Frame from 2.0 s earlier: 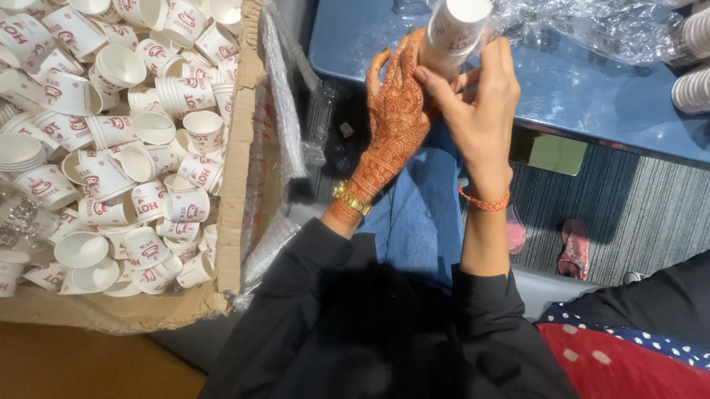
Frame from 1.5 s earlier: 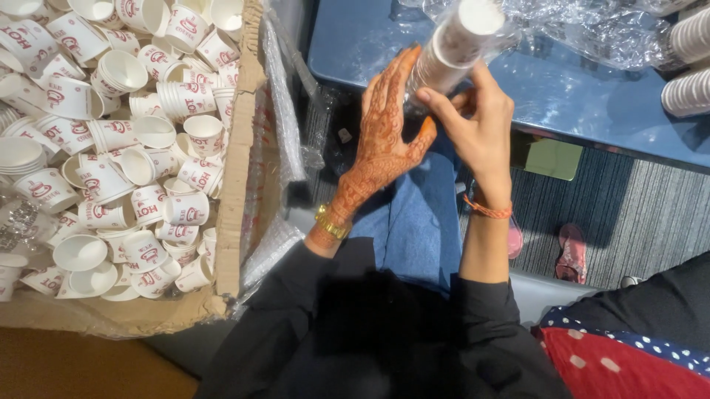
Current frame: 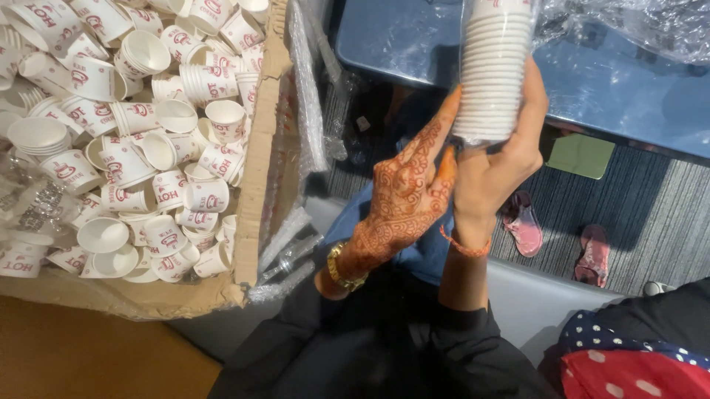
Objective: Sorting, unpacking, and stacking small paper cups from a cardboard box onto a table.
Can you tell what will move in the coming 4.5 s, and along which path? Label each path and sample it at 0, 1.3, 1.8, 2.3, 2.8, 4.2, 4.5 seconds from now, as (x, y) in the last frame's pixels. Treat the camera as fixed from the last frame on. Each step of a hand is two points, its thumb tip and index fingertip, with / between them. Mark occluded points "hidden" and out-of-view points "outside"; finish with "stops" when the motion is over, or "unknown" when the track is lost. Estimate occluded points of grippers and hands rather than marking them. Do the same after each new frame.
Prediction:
plastic-wrapped stack of paper cups: (495, 67) (383, 94) (430, 98) (400, 86) (422, 89) (474, 103) (542, 118)
left hand: (443, 151)/(446, 101) (384, 99)/(402, 89) (452, 130)/(435, 97) (433, 119)/(424, 92) (450, 138)/(434, 93) (476, 160)/(455, 89) (502, 154)/(508, 86)
right hand: (470, 101)/(521, 65) (478, 147)/(485, 130) (460, 145)/(506, 115) (435, 171)/(467, 131) (453, 155)/(521, 120) (457, 169)/(504, 114) (468, 158)/(532, 70)

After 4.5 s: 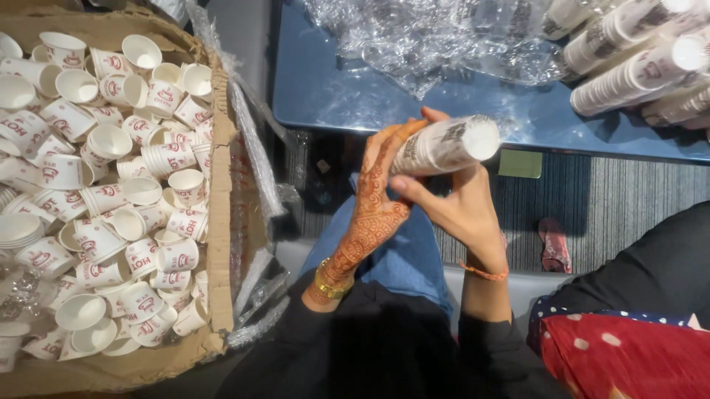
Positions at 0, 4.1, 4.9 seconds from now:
left hand: (427, 179)/(412, 126) (382, 75)/(373, 58) (195, 192)/(165, 165)

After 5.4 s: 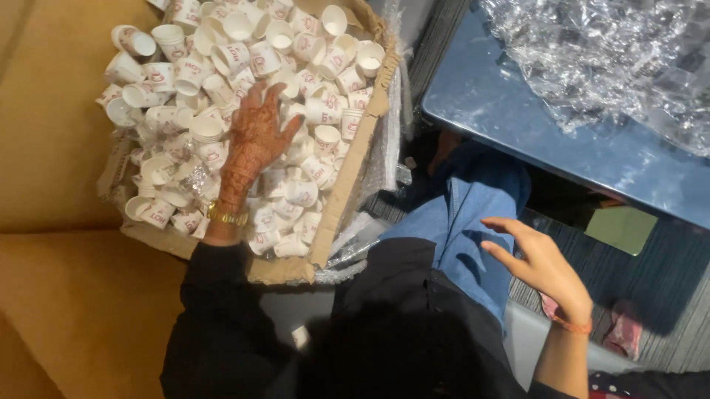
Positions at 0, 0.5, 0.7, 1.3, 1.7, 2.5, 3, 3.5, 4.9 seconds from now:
short stack of paper cups: hidden (348, 140) (455, 215) (453, 182) (464, 189) (467, 185) (449, 176) (475, 190) (484, 200)
white paper cup with red print: hidden hidden hidden (564, 136) (538, 142) (501, 189) (554, 136) stops
left hand: (302, 122)/(279, 89) (343, 154)/(336, 129) (443, 223)/(445, 200) (435, 177)/(438, 168) (451, 193)/(446, 176) (464, 184)/(464, 171) (427, 165)/(438, 158) (458, 184)/(462, 170) (484, 223)/(489, 189)
right hand: (486, 244)/(488, 217) (484, 247)/(491, 222) (453, 234)/(474, 194) (536, 150)/(570, 129) (512, 175)/(549, 156) (481, 196)/(508, 174) (531, 153)/(581, 131) (476, 202)/(495, 179) (491, 212)/(518, 192)

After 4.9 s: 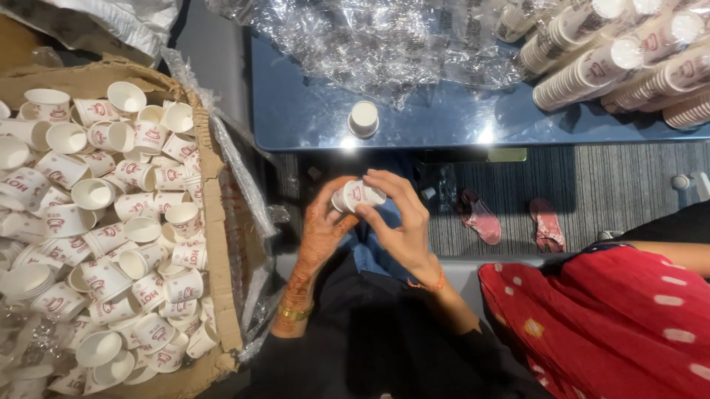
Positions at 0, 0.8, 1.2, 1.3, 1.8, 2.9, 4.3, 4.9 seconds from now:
short stack of paper cups: (351, 197) (375, 108) hidden hidden hidden hidden hidden hidden
white paper cup with red print: (368, 195) (422, 175) (375, 107) (370, 108) (368, 111) (368, 111) hidden hidden
white paper cup with red print: hidden hidden hidden hidden hidden (331, 92) (356, 114) (356, 114)
left hand: (365, 214)/(356, 181) (393, 119)/(367, 93) (381, 140)/(339, 92) (364, 156)/(324, 109) (179, 123)/(152, 90) (352, 102)/(316, 72) (206, 152)/(188, 135) (215, 162)/(209, 140)
right hand: (358, 207)/(367, 179) (417, 186)/(448, 156) (367, 117)/(378, 86) (360, 124)/(372, 85) (388, 199)/(397, 182) (387, 213)/(397, 193) stops

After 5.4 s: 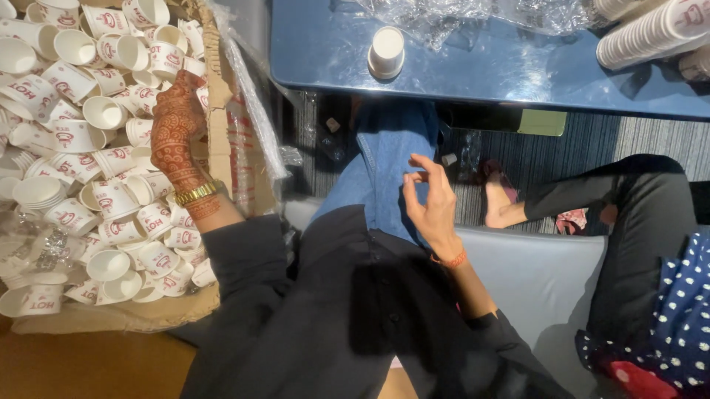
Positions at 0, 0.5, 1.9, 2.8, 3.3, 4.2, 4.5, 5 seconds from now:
short stack of paper cups: hidden (118, 87) (317, 138) (318, 141) (312, 140) (331, 141) (335, 143) (352, 153)
white paper cup with red print: hidden hidden (358, 153) (360, 151) (382, 139) (390, 54) (390, 54) hidden
white paper cup with red print: hidden hidden hidden hidden (350, 148) (361, 152) (405, 152) (399, 51)
left hand: (195, 111)/(193, 76) (139, 114)/(85, 66) (351, 155)/(317, 123) (344, 158)/(312, 128) (344, 154)/(312, 126) (354, 156)/(328, 127) (361, 157)/(333, 120) (358, 157)/(344, 126)
right hand: (409, 177)/(416, 155) (411, 175)/(421, 153) (395, 79)/(409, 29) (383, 119)/(398, 79) (374, 156)/(400, 116) (368, 160)/(378, 122) (399, 160)/(410, 130) (388, 61)/(417, 22)

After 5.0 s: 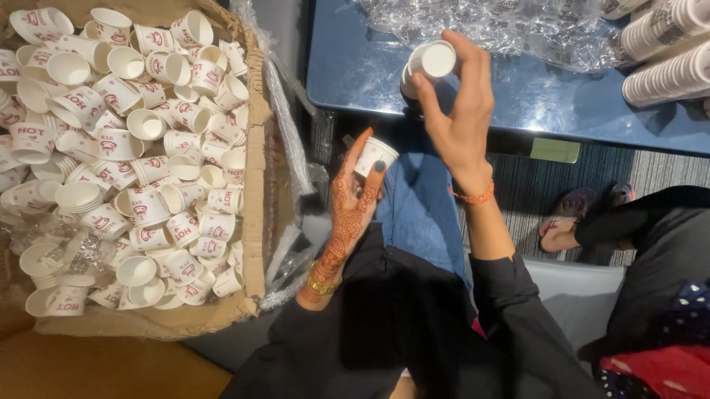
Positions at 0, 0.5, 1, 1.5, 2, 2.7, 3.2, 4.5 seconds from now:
short stack of paper cups: (376, 160) (383, 161) (389, 169) (362, 119) (429, 52) (430, 56) hidden hidden
white paper cup with red print: hidden hidden hidden (413, 182) (424, 181) (463, 115) (428, 48) (433, 57)
left hand: (382, 163)/(368, 132) (393, 171)/(382, 141) (401, 179)/(392, 155) (379, 128)/(365, 99) (455, 71)/(423, 36) (450, 80)/(422, 40) (429, 105)/(388, 40) (217, 136)/(203, 102)
right hand: (421, 72)/(453, 36) (405, 172)/(409, 136) (400, 188)/(412, 151) (403, 194)/(425, 170) (415, 192)/(435, 169) (446, 126)/(478, 102) (408, 70)/(441, 36) (431, 173)/(437, 162)

